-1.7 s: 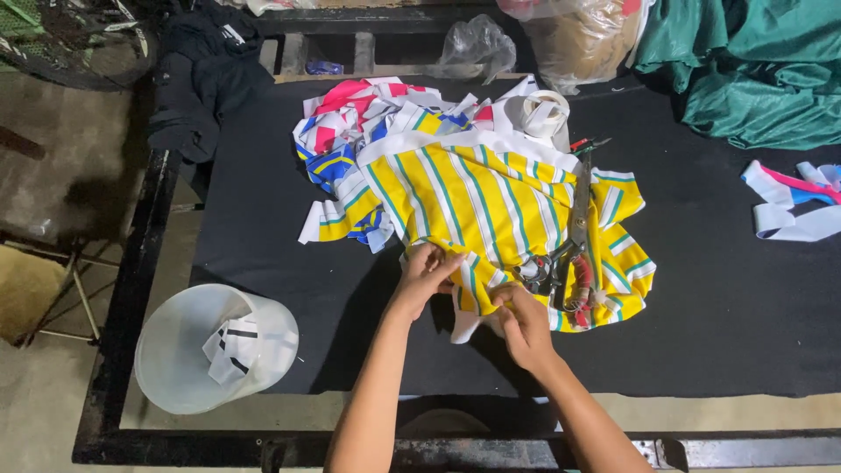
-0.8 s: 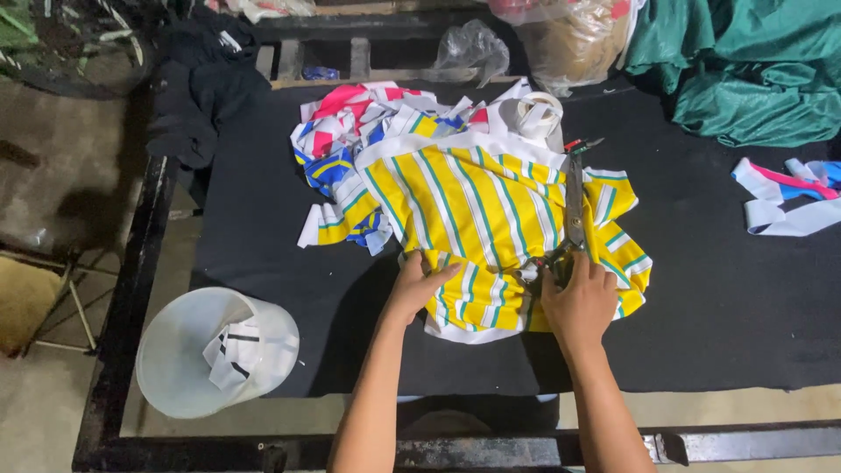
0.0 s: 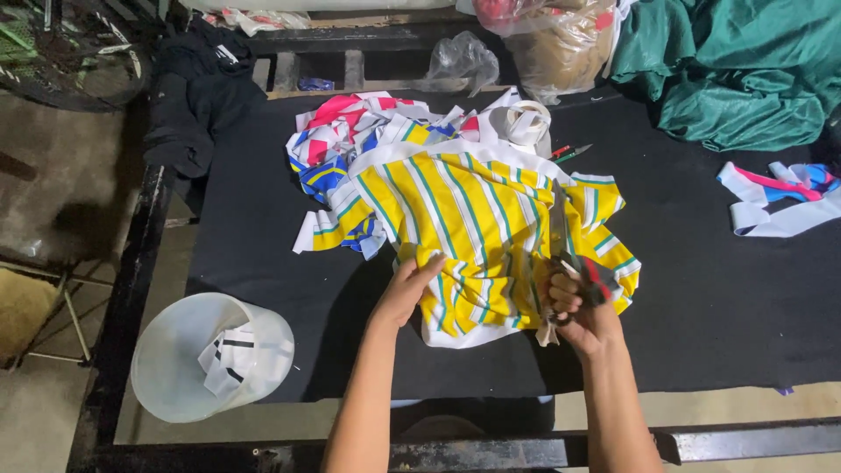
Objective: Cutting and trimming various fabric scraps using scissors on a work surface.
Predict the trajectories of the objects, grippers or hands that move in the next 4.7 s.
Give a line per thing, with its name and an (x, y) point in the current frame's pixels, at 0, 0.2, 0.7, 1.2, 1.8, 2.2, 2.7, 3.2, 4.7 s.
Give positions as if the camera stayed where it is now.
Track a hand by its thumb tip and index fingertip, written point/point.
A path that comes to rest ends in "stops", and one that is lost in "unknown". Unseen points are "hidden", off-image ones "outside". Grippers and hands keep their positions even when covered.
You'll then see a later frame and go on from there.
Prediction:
yellow striped fabric: (489, 242) (485, 242) (490, 233) (475, 230) (474, 215) (465, 221) (464, 182) (484, 26) (483, 187)
large scissors: (565, 256) (568, 256) (481, 307) (492, 283) (624, 234) (570, 233) (621, 120) (792, 48) (720, 236)
left hand: (454, 249)/(448, 260) (441, 242)/(439, 252) (412, 239)/(423, 234) (342, 234)/(364, 217) (416, 242)/(396, 229) (405, 245)/(394, 243) (393, 148)/(363, 140) (344, 63)/(319, 30) (427, 271)/(429, 249)
right hand: (575, 269)/(572, 283) (568, 274)/(548, 262) (500, 377)/(479, 336) (468, 338)/(479, 295) (557, 270)/(607, 257) (541, 278)/(575, 250) (582, 161)/(588, 142) (736, 50)/(799, 9) (662, 262)/(708, 258)

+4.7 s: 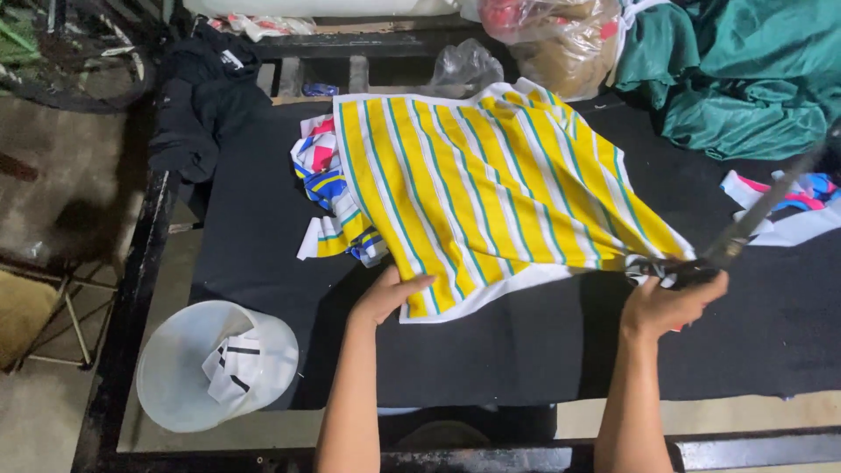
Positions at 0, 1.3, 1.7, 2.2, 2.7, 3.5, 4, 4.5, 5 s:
yellow striped fabric: (489, 194) (483, 195) (472, 153) (481, 161) (480, 172) (481, 175) (480, 177) (482, 182) (482, 185)
large scissors: (725, 247) (553, 225) (617, 117) (606, 166) (526, 262) (507, 272) (510, 260) (541, 269) (541, 275)
left hand: (433, 278)/(434, 255) (449, 277)/(435, 265) (449, 140)/(446, 166) (442, 205)/(438, 209) (412, 230)/(428, 221) (416, 234)/(434, 233) (472, 267)/(467, 255) (464, 264)/(468, 258) (468, 295)/(478, 273)
right hand: (666, 272)/(713, 269) (554, 279)/(573, 243) (585, 156)/(612, 133) (572, 215)/(617, 193) (503, 293)/(517, 278) (493, 306)/(494, 280) (502, 304)/(491, 284) (505, 297)/(515, 278) (489, 311)/(519, 288)

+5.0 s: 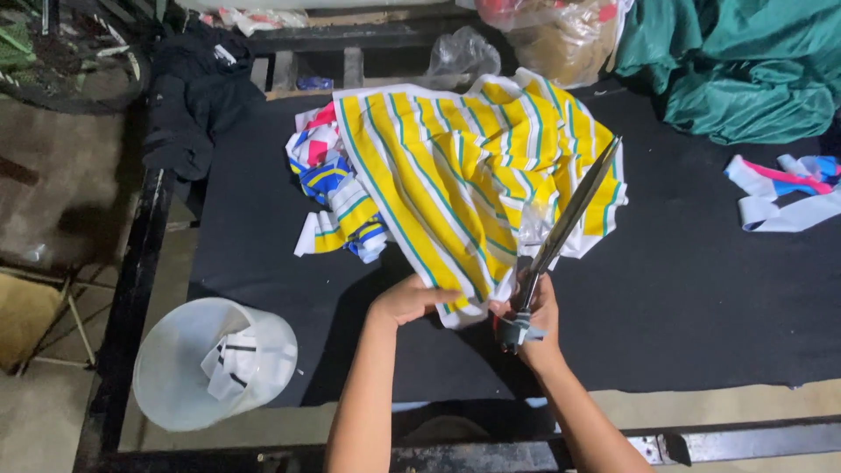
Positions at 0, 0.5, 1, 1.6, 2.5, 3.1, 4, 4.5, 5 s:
yellow striped fabric: (476, 177) (479, 172) (479, 179) (477, 168) (475, 155) (477, 159) (479, 166) (477, 165) (472, 158)
large scissors: (539, 267) (560, 261) (554, 268) (521, 270) (494, 357) (475, 339) (477, 343) (463, 327) (459, 329)
left hand: (465, 290)/(474, 267) (480, 284)/(483, 257) (470, 254)/(467, 259) (433, 241)/(418, 225) (439, 228)/(414, 187) (438, 261)/(413, 210) (422, 249)/(417, 242) (391, 203)/(379, 184) (390, 207)/(382, 189)
right hand: (487, 306)/(517, 281) (497, 292)/(532, 278) (496, 293)/(536, 278) (469, 317)/(513, 285) (504, 380)/(490, 391) (482, 398)/(469, 371) (478, 398)/(467, 370) (471, 396)/(453, 328) (468, 400)/(447, 328)

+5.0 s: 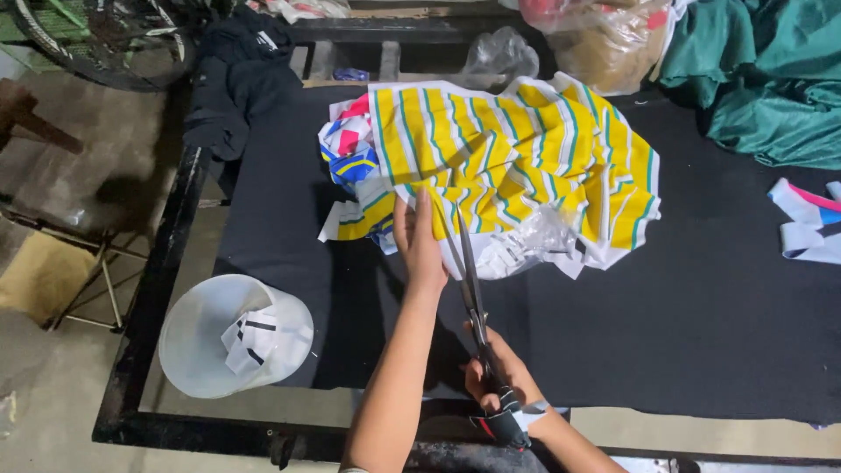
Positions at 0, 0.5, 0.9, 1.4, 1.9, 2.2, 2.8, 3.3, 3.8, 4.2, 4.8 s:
right hand: (482, 400)/(465, 327) (484, 403)/(468, 332) (483, 398)/(471, 329) (483, 401)/(464, 332) (480, 407)/(460, 333) (477, 403)/(461, 334) (478, 398)/(460, 339) (473, 398)/(459, 342) (475, 399)/(459, 342) (467, 392)/(456, 345) (465, 390)/(461, 345)

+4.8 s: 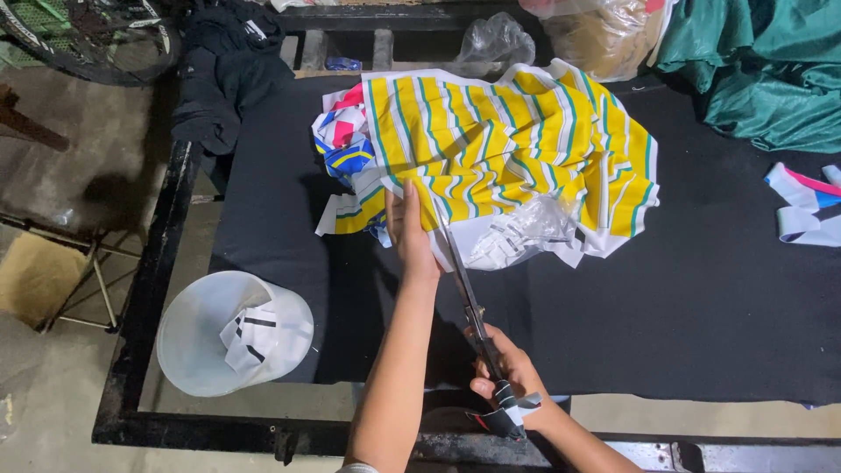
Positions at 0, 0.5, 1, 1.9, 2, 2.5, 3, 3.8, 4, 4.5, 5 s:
left hand: (409, 191)/(403, 172) (407, 192)/(402, 171) (424, 197)/(409, 172) (421, 196)/(408, 171) (424, 197)/(410, 171) (437, 196)/(425, 178) (409, 190)/(408, 190) (404, 189)/(402, 195) (400, 189)/(397, 184) (412, 189)/(401, 174) (420, 190)/(419, 180)
right hand: (467, 379)/(462, 335) (472, 381)/(462, 334) (480, 379)/(468, 334) (476, 378)/(465, 333) (482, 383)/(466, 333) (489, 383)/(471, 324) (469, 372)/(457, 335) (473, 372)/(456, 333) (473, 374)/(455, 334) (474, 374)/(457, 326) (481, 373)/(465, 325)

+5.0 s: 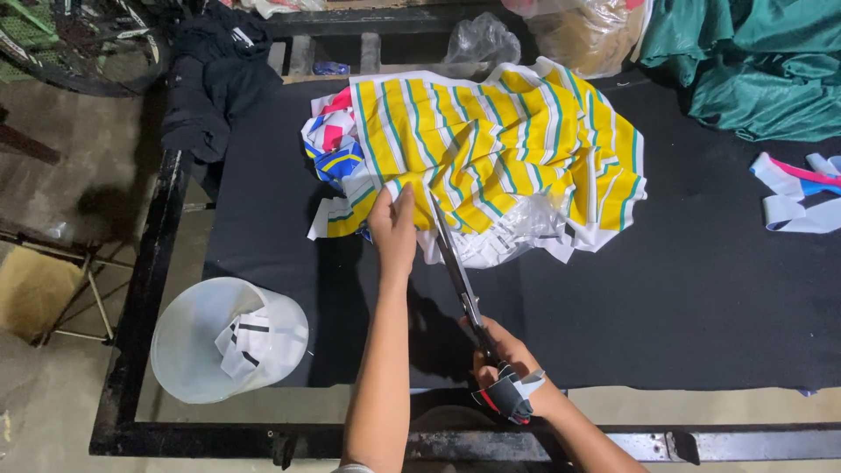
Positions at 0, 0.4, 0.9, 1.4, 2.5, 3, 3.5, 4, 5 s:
large scissors: (470, 307) (461, 313) (471, 305) (484, 297) (482, 297) (479, 298) (476, 298) (476, 297) (483, 299)
left hand: (411, 192)/(409, 182) (401, 190)/(391, 177) (420, 193)/(411, 173) (448, 200)/(430, 176) (437, 201)/(421, 178) (433, 202)/(418, 178) (431, 201)/(416, 176) (428, 200)/(414, 178) (423, 198)/(410, 175)
right hand: (476, 371)/(460, 324) (468, 375)/(455, 325) (473, 369)/(459, 319) (487, 364)/(469, 310) (483, 364)/(467, 311) (477, 362)/(465, 313) (473, 358)/(464, 316) (468, 358)/(464, 318) (487, 372)/(472, 316)

